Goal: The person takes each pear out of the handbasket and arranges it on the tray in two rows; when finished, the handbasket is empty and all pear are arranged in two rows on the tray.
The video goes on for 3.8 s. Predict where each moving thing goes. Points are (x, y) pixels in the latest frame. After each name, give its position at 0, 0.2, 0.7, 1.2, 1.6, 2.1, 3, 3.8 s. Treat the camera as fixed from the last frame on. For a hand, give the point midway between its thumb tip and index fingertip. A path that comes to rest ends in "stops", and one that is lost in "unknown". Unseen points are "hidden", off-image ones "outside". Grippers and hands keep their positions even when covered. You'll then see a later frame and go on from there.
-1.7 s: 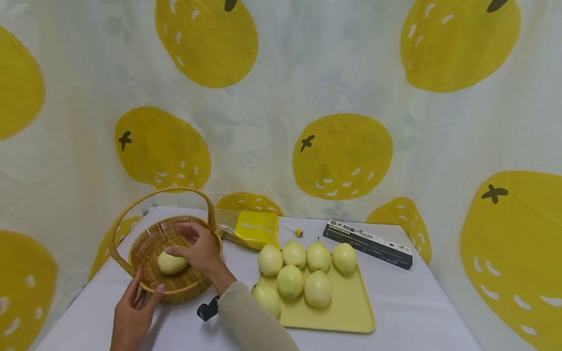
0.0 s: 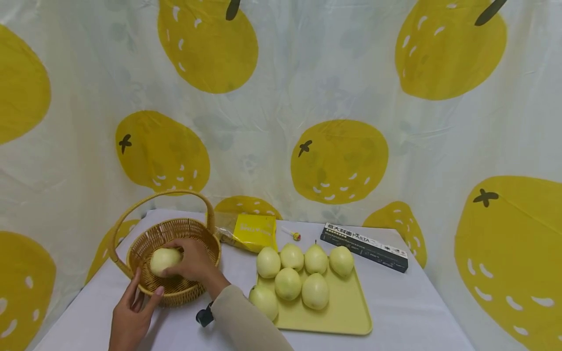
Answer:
pale yellow pear: (165, 261) (165, 257) (166, 252) (175, 248) (192, 247) (225, 249) (287, 254) (335, 271)
right hand: (165, 261) (165, 257) (167, 251) (177, 246) (195, 246) (230, 249) (296, 255) (343, 270)

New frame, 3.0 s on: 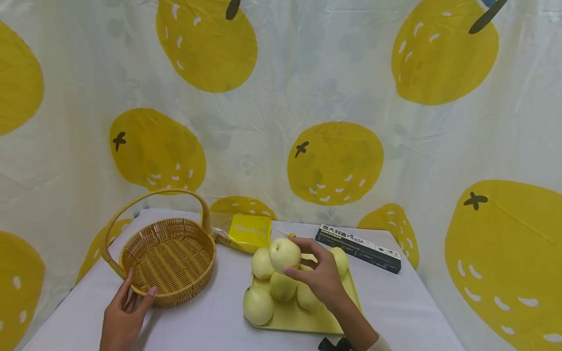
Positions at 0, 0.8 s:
pale yellow pear: (284, 254) (331, 271)
right hand: (293, 256) (339, 270)

